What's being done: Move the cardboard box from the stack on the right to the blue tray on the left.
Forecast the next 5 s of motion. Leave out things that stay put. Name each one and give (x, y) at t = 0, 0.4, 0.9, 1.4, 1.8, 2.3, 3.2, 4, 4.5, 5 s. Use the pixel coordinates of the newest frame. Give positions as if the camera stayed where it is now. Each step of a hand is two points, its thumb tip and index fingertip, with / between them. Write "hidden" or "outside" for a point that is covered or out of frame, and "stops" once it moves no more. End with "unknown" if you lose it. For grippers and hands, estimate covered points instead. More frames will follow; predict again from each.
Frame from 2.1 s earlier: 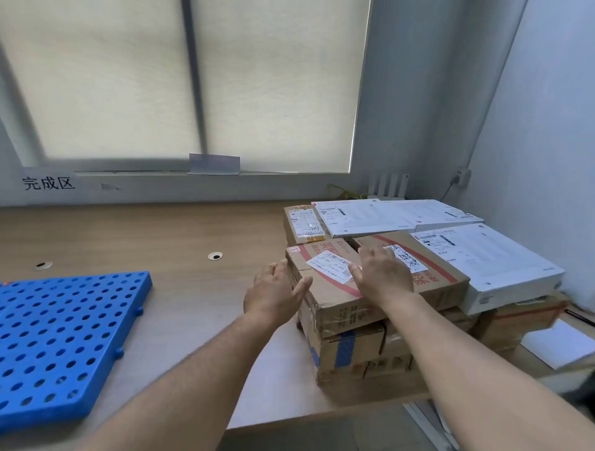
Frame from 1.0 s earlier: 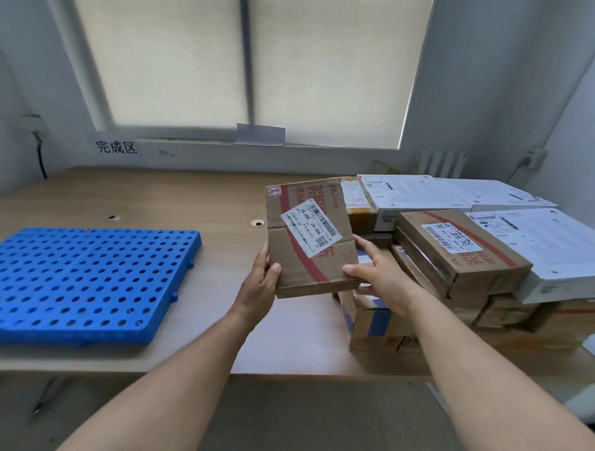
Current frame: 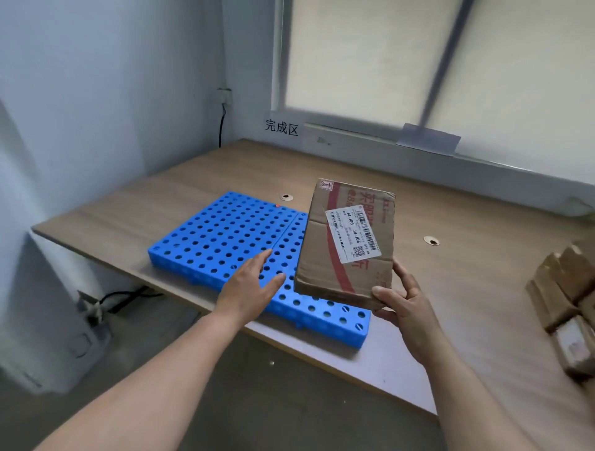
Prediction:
red-striped cardboard box with slanted label: (347, 244) (286, 224) (234, 222) (191, 222) (193, 224) (193, 224) (199, 226) stops
left hand: (284, 272)/(271, 245) (236, 237)/(225, 219) (183, 236)/(180, 221) (153, 217)/(161, 218) (160, 222)/(172, 220) (161, 222)/(171, 224) (174, 202)/(172, 191) (394, 297)/(390, 265) (569, 354)/(553, 311) outside
right hand: (373, 288)/(387, 257) (301, 255)/(314, 234) (244, 245)/(257, 228) (193, 243)/(211, 230) (194, 239)/(212, 233) (193, 239)/(211, 234) (212, 231)/(234, 222) (429, 316)/(441, 299) outside outside

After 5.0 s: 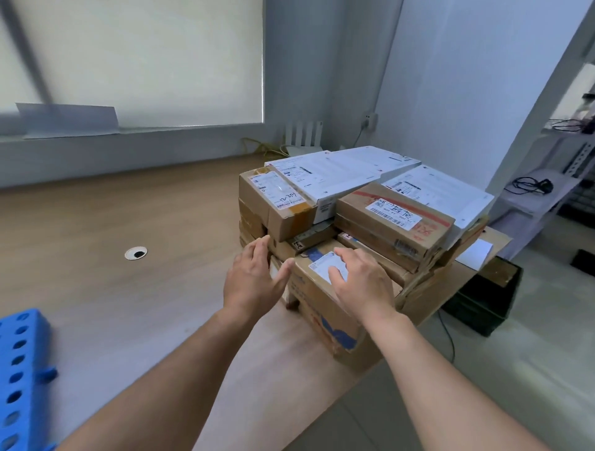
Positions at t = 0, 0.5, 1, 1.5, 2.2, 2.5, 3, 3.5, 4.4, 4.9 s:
small cardboard box with orange tape: (276, 199) (276, 199) (276, 200) (249, 205) (124, 272) outside outside outside outside outside
left hand: (291, 255)/(264, 230) (285, 217)/(254, 207) (284, 208)/(263, 199) (262, 234)/(237, 211) (71, 345)/(22, 331) outside unknown
right hand: (334, 260)/(336, 244) (314, 219)/(318, 201) (313, 209)/(312, 204) (290, 228)/(282, 195) (186, 311)/(171, 256) (22, 420)/(14, 333) outside outside outside outside

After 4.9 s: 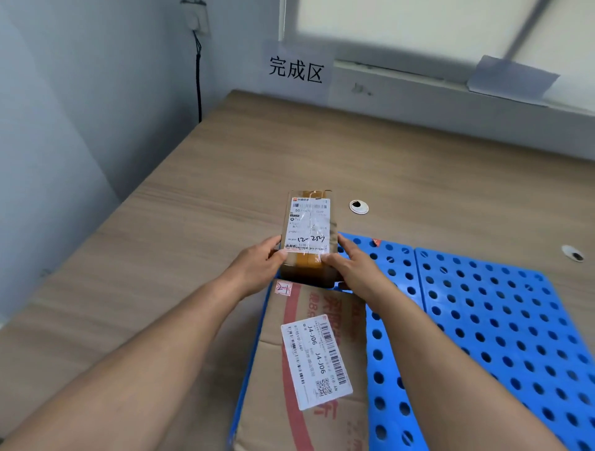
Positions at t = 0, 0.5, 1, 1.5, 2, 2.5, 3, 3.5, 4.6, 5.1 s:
left hand: (284, 249)/(288, 233) (281, 261)/(281, 234) (289, 247)/(283, 229) (371, 248)/(354, 213) (593, 380)/(558, 315) outside outside outside outside outside
right hand: (322, 255)/(331, 232) (319, 267)/(324, 248) (326, 267)/(341, 243) (407, 266)/(418, 240) outside outside outside outside outside outside

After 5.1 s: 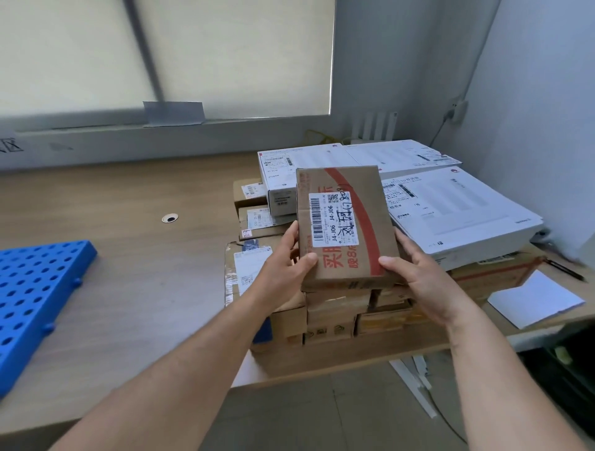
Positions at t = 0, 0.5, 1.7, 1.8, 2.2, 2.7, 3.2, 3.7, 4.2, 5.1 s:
red-striped cardboard box with handwritten label: (347, 226) (287, 200) outside outside outside outside outside outside outside outside
left hand: (313, 255)/(304, 218) (248, 248)/(239, 198) outside outside outside outside outside outside outside outside
right hand: (376, 257)/(381, 224) (315, 260)/(340, 197) outside outside outside outside outside outside outside outside

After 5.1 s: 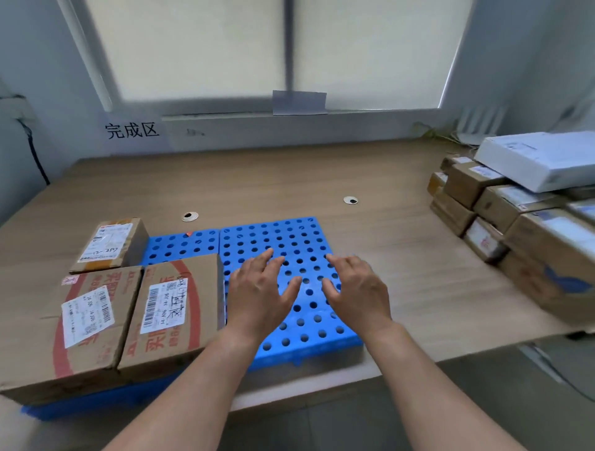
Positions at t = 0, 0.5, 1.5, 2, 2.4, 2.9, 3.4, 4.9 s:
white router packaging box: (541, 158) (541, 158) (541, 158) (541, 158) (545, 158) (528, 159) (532, 142) (295, 182)
left hand: (298, 277)/(279, 260) (495, 274)/(462, 243) outside/(576, 154) (562, 165)/(528, 162) (540, 163)/(511, 162) (520, 175)/(502, 160) (531, 171)/(504, 150) (266, 249)/(223, 228)
right hand: (325, 285)/(328, 260) (496, 279)/(502, 253) outside outside (594, 171)/(591, 157) (586, 161)/(575, 161) (592, 168)/(568, 138) (355, 206)/(343, 178)

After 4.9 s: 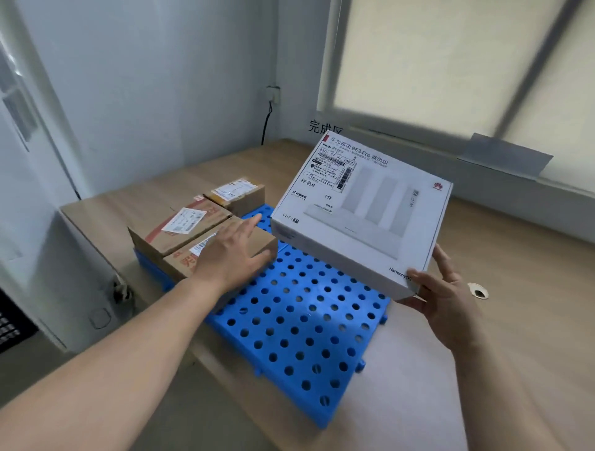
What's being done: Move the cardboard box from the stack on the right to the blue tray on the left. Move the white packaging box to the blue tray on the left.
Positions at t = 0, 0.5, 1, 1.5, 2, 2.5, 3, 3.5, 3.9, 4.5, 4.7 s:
white router packaging box: (363, 212) (331, 198) (307, 204) (285, 216) (279, 219) (279, 219) (269, 210) stops
left hand: (274, 246)/(257, 207) (261, 213)/(252, 184) (239, 185)/(241, 176) (231, 197)/(236, 195) (232, 203)/(236, 197) (227, 201)/(236, 197) (215, 202)/(223, 191) (192, 229)/(198, 215) (193, 228)/(198, 215) (273, 269)/(277, 236) (329, 320)/(337, 277)
right hand: (409, 275)/(422, 239) (357, 237)/(373, 220) (325, 228)/(341, 216) (301, 232)/(315, 225) (298, 235)/(303, 231) (296, 235)/(309, 235) (271, 227)/(296, 223) (238, 256)/(262, 247) (237, 252)/(261, 248) (307, 284)/(341, 262) (366, 338)/(411, 315)

